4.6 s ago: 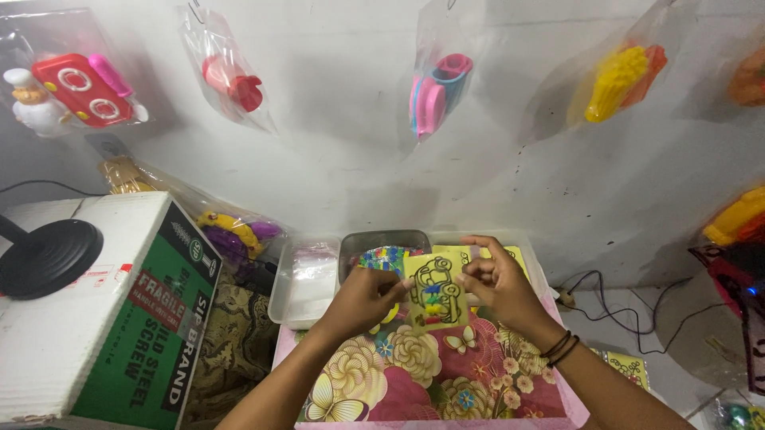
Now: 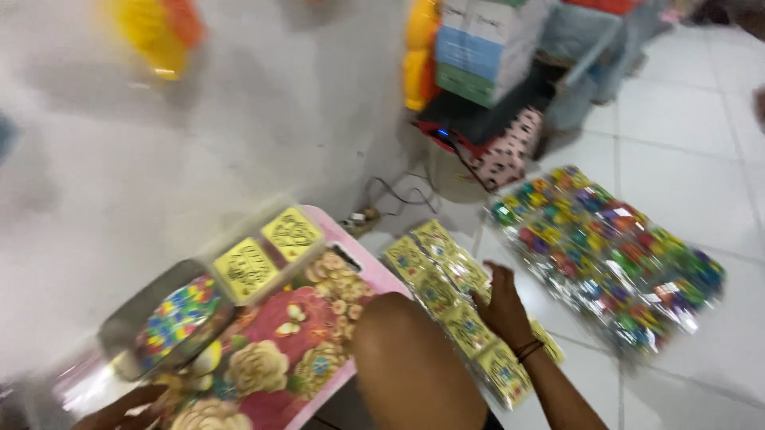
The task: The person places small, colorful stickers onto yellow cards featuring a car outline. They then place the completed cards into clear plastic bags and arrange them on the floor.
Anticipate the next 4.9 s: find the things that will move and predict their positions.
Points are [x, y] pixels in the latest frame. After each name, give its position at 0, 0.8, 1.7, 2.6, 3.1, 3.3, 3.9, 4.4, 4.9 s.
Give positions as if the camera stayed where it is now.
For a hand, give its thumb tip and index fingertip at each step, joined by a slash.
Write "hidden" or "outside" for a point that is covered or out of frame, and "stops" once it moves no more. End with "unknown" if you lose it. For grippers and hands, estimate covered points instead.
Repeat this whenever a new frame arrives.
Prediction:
clear plastic bag: hidden hidden [217, 298] [168, 356] [172, 354] [151, 352] [161, 337] [154, 336] [147, 383]
left hand: [140, 405]/[144, 394] [245, 309]/[249, 305] [230, 304]/[220, 309] [157, 383]/[155, 387] [131, 373]/[125, 355] [119, 369]/[103, 340] [150, 353]/[141, 376] [156, 358]/[125, 394] [159, 361]/[149, 391]
right hand: [471, 294]/[485, 265] [382, 332]/[387, 326] [372, 329]/[396, 316] [172, 352]/[189, 325] [167, 314]/[173, 312] [155, 323]/[159, 320] [172, 298]/[184, 307] [180, 322]/[180, 334] [161, 361]/[147, 360]

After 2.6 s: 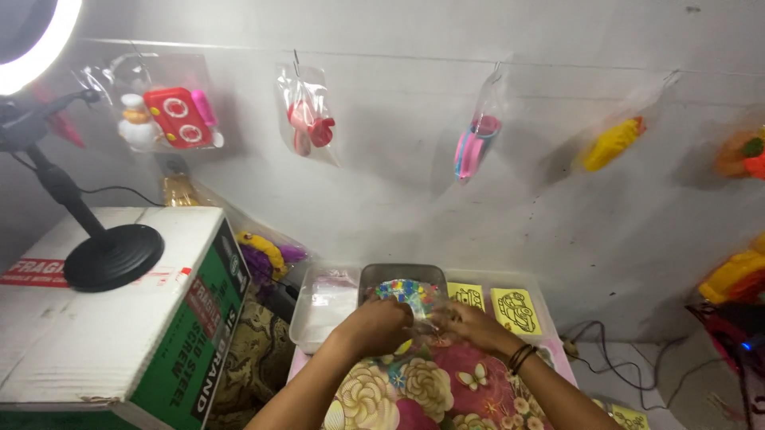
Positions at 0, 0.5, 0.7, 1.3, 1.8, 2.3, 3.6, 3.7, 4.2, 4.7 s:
yellow card with car outline: [516, 312] [516, 312] [516, 312] [516, 312] [516, 312] [516, 312] [516, 312] [516, 312] [507, 305] [482, 293]
clear plastic bag: [422, 320] [437, 322] [433, 311] [441, 307] [443, 303] [429, 328] [405, 303] stops
left hand: [412, 331]/[401, 331] [418, 313]/[419, 300] [424, 306]/[418, 282] [430, 311]/[418, 319] [431, 317]/[407, 321] [436, 321]/[417, 332] [401, 305]/[380, 310] stops
right hand: [432, 320]/[434, 311] [447, 296]/[449, 298] [443, 296]/[444, 296] [463, 290]/[461, 301] [468, 309]/[452, 315] [461, 324]/[439, 315] [487, 309]/[490, 313] [484, 310]/[488, 311] [505, 291]/[499, 297] [510, 299]/[491, 297]

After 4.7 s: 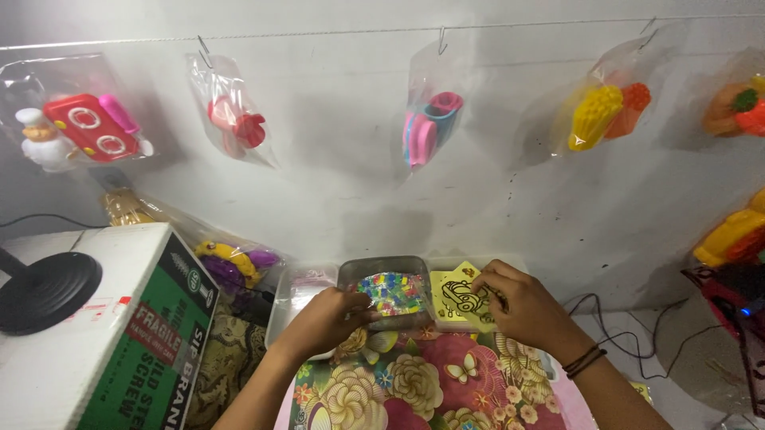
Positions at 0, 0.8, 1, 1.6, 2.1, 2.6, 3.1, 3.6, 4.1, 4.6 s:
yellow card with car outline: [464, 294] [469, 324] [466, 336] [454, 349] [443, 337] [431, 336] [435, 329] [430, 335] [421, 337] [414, 341]
clear plastic bag: [385, 313] [406, 310] [411, 318] [426, 333] [438, 328] [445, 326] [459, 318] [456, 321] stops
left hand: [379, 316]/[356, 325] [395, 327]/[374, 340] [401, 336]/[377, 345] [414, 350]/[404, 358] [415, 340]/[415, 342] [415, 335]/[395, 346] [406, 331]/[381, 333] [406, 328]/[379, 335] [407, 331]/[384, 337] [408, 334]/[391, 337]
right hand: [494, 300]/[472, 298] [474, 307]/[469, 291] [467, 319]/[458, 301] [456, 338]/[441, 298] [449, 325]/[440, 293] [439, 332]/[476, 333] [444, 325]/[455, 292] [448, 333]/[443, 329] [446, 336]/[451, 337] [440, 339]/[450, 341]

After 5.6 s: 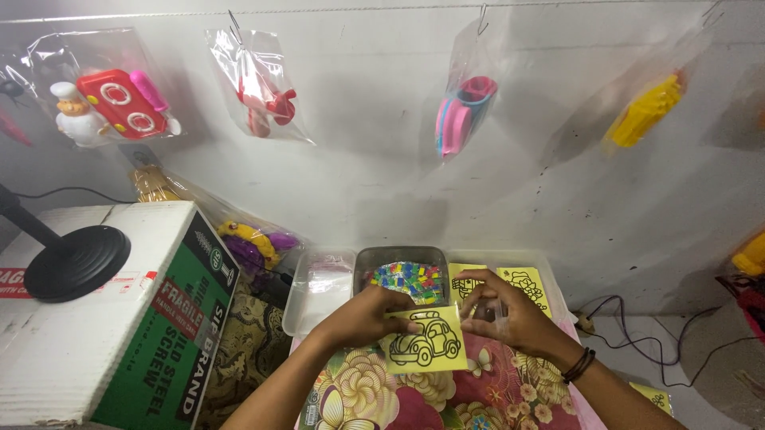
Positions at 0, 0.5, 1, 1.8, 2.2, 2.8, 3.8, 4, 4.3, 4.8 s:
yellow card with car outline: [426, 340] [422, 348] [368, 303] [362, 277] [366, 278] [361, 274] [360, 280] [359, 282] stops
clear plastic bag: [471, 315] [456, 317] [398, 281] [390, 247] [401, 246] [396, 242] [394, 252] [392, 253] [396, 257] [398, 261]
left hand: [419, 330]/[413, 328] [416, 337]/[413, 336] [363, 298]/[358, 293] [349, 273]/[351, 273] [354, 274]/[353, 273] [351, 269]/[349, 271] [350, 274]/[350, 274] [352, 276]/[351, 275] [352, 279]/[350, 277] [355, 282]/[351, 278]
right hand: [461, 324]/[455, 281] [466, 320]/[448, 306] [475, 308]/[461, 308] [442, 308]/[432, 296] [432, 307]/[431, 298] [388, 311]/[382, 307] [377, 331]/[365, 325] [381, 330]/[369, 323] [384, 328]/[367, 316] [397, 315]/[379, 317]

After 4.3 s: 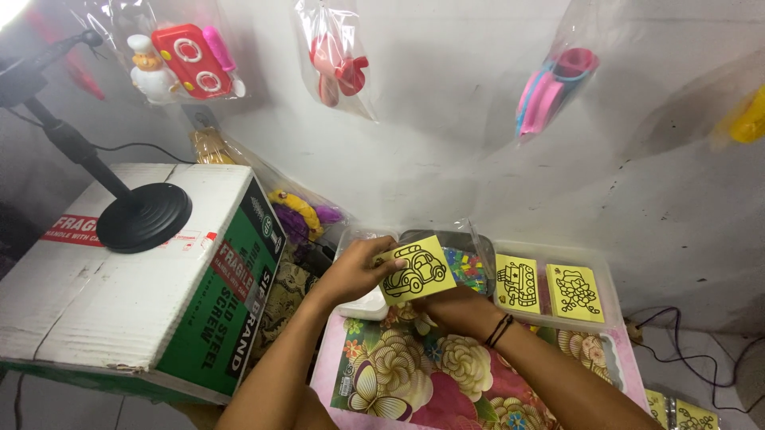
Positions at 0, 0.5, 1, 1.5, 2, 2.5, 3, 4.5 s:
yellow card with car outline: [415, 270] [416, 272] [420, 274] [426, 277] [420, 277] [424, 279] stops
clear plastic bag: [454, 246] [456, 251] [462, 258] [467, 263] [461, 263] [465, 265] [470, 271] [469, 274]
left hand: [406, 264]/[403, 262] [409, 267]/[404, 263] [413, 268]/[409, 263] [417, 271]/[418, 262] [411, 273]/[410, 265] [415, 275]/[413, 266] [423, 275]/[418, 263] [417, 279]/[415, 270]
right hand: [429, 316]/[411, 301] [445, 305]/[425, 304] [472, 319]/[471, 323] [482, 346]/[456, 334] [468, 351]/[463, 345] [476, 359]/[476, 351] [478, 363]/[483, 365] [508, 360]/[486, 347]

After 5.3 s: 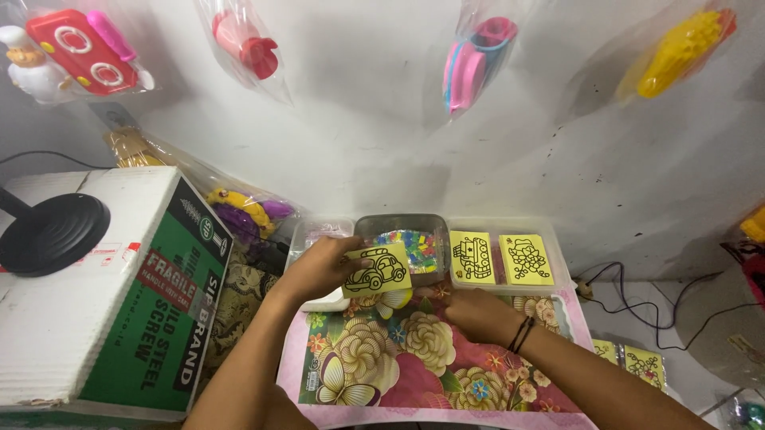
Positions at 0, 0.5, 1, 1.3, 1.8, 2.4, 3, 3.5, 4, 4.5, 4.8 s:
yellow card with car outline: [377, 270] [377, 270] [375, 270] [375, 271] [376, 271] [375, 271] [374, 271] [394, 274] [431, 301] [447, 299] [446, 276]
clear plastic bag: [418, 254] [419, 255] [418, 254] [418, 256] [418, 256] [418, 257] [417, 255] [437, 254] [477, 264] [497, 278] [503, 266]
left hand: [367, 266]/[365, 257] [365, 266]/[365, 258] [365, 266]/[367, 254] [364, 266]/[369, 248] [365, 268]/[364, 258] [365, 268]/[366, 257] [364, 269]/[364, 259] [382, 271]/[380, 263] [421, 295]/[421, 291] [427, 280]/[434, 272] [437, 287]/[436, 289]
right hand: [464, 326]/[458, 323] [464, 328]/[455, 326] [471, 320]/[463, 327] [460, 317]/[450, 322] [464, 331]/[465, 332] [461, 332]/[459, 334] [462, 329]/[460, 330] [481, 258]/[474, 255] [474, 281]/[475, 274] [463, 286]/[467, 287] [462, 275]/[461, 270]

